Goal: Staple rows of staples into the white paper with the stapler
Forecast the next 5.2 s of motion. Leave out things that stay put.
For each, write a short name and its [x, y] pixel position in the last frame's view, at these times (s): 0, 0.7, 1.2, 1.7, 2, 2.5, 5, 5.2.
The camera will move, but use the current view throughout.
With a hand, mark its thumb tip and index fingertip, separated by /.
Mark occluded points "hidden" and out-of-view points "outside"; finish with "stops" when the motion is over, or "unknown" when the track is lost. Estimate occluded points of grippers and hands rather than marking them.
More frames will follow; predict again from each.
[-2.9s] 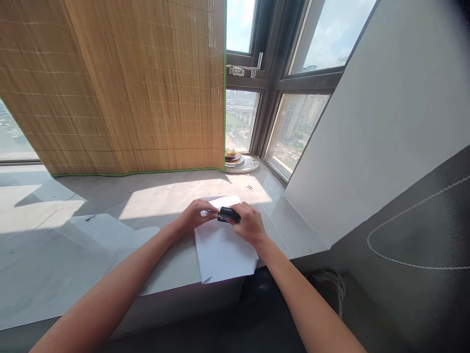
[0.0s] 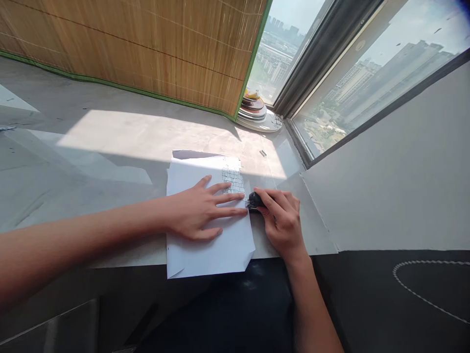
black stapler with orange button: [263, 203] [268, 206] [287, 203] [194, 222] [244, 207] [253, 224] stops
white paper with rows of staples: [209, 213] [209, 213] [209, 213] [206, 216] [243, 213] [219, 210] stops
left hand: [222, 232]/[246, 216] [220, 230]/[247, 216] [220, 229]/[245, 214] [191, 133]/[169, 155] [192, 136]/[167, 155] [172, 117]/[149, 133] [172, 130]/[149, 141] [198, 159]/[193, 161]
right hand: [264, 205]/[253, 188] [262, 208]/[244, 193] [275, 199]/[281, 181] [215, 194]/[218, 190] [243, 194]/[250, 194] [241, 161]/[247, 152] unknown

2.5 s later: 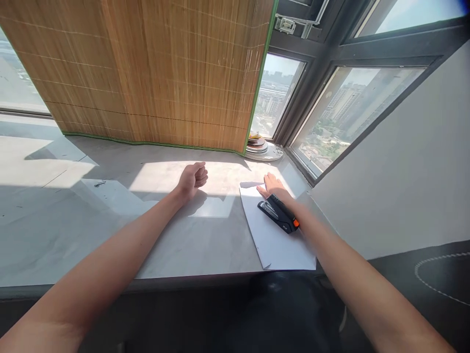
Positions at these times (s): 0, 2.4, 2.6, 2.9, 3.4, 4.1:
black stapler with orange button: [279, 214] [279, 214] [279, 214] [250, 216] [250, 220] [252, 220]
left hand: [208, 163]/[192, 175] [208, 171]/[192, 180] [228, 189]/[222, 190] [231, 224]/[238, 208] [228, 225]/[238, 206] [228, 194]/[235, 200]

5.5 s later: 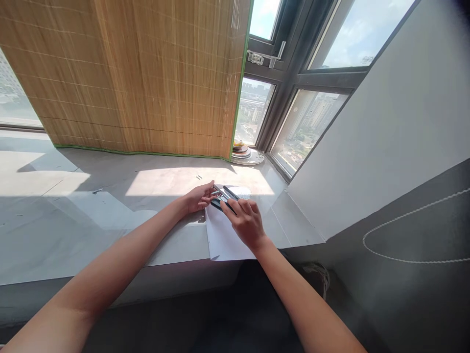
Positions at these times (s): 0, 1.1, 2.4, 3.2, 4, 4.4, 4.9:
black stapler with orange button: [229, 200] [236, 220] [236, 220] [229, 214] [226, 212] [225, 211] [233, 209]
left hand: [215, 180]/[215, 191] [221, 185]/[222, 194] [196, 176]/[199, 179] [205, 198]/[209, 193] [216, 214]/[213, 212] stops
right hand: [233, 206]/[221, 203] [220, 186]/[215, 186] [248, 191]/[243, 190] [231, 217]/[227, 209] [227, 213]/[221, 203] [227, 213]/[222, 203] [233, 211]/[228, 201]

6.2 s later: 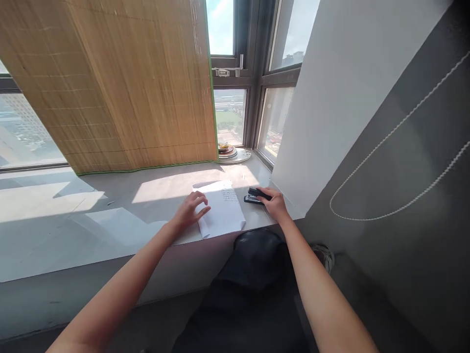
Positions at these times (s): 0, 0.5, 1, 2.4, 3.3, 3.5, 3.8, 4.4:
black stapler with orange button: [258, 197] [249, 196] [244, 196] [244, 196] [209, 197] [227, 198] [245, 198] [245, 198]
white paper with rows of staples: [219, 209] [215, 207] [216, 210] [216, 210] [214, 208] [231, 208] [247, 205] [210, 214]
left hand: [211, 207]/[209, 206] [233, 218]/[238, 204] [236, 216]/[240, 205] [234, 214]/[240, 206] [178, 168]/[178, 181] [180, 172]/[180, 183] [180, 172]/[181, 183] [136, 167]/[140, 181]
right hand: [257, 196]/[253, 188] [251, 197]/[244, 189] [250, 197]/[240, 188] [251, 197]/[239, 189] [215, 202]/[213, 197] [231, 201]/[229, 196] [247, 182]/[248, 184] [200, 188]/[200, 180]

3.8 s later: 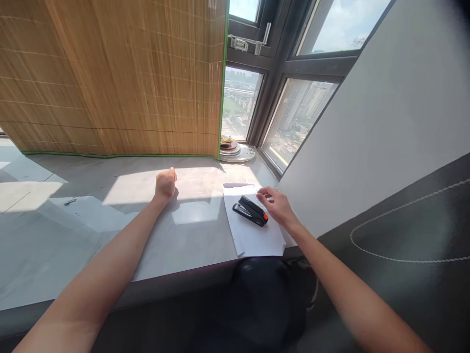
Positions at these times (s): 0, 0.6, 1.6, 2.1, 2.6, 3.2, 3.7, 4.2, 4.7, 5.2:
black stapler with orange button: [251, 211] [251, 211] [251, 211] [221, 211] [214, 206] [211, 207] [210, 206] [209, 205] [203, 205] [201, 205]
white paper with rows of staples: [253, 221] [205, 224] [225, 225] [217, 244] stops
left hand: [172, 168]/[173, 182] [108, 157]/[115, 177] [195, 182]/[185, 195] [197, 212]/[202, 207] [200, 230]/[199, 215] [194, 224]/[192, 210] [194, 225]/[189, 206] [194, 225]/[188, 204] [157, 202]/[171, 197] [171, 208]/[175, 201]
right hand: [257, 193]/[256, 194] [195, 190]/[196, 179] [218, 192]/[222, 180] [223, 193]/[223, 203] [221, 213]/[216, 205] [232, 206]/[230, 214] [228, 209]/[227, 217] [215, 217]/[216, 205] [215, 216]/[208, 214] [211, 219]/[206, 218]

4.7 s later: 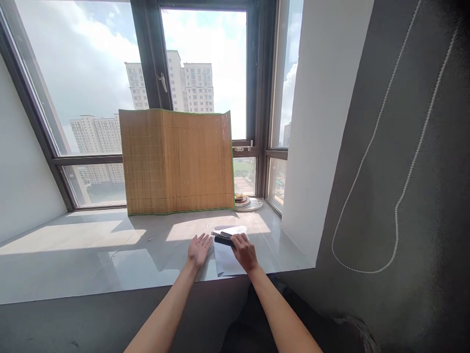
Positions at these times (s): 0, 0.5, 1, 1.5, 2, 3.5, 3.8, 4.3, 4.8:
black stapler with orange button: [226, 239] [225, 240] [233, 242] [234, 246] [234, 247] stops
left hand: [200, 235]/[207, 233] [206, 240]/[209, 236] [227, 237]/[227, 244] [225, 235]/[226, 243] [206, 235]/[207, 233] [209, 246]/[218, 241] [215, 245]/[220, 240] [216, 245]/[220, 244] [217, 245]/[219, 245]
right hand: [234, 243]/[229, 242] [231, 245]/[228, 244] [231, 244]/[230, 238] [245, 235]/[241, 234] [263, 234]/[262, 232] [235, 249]/[233, 241] [235, 250]/[231, 242] stops

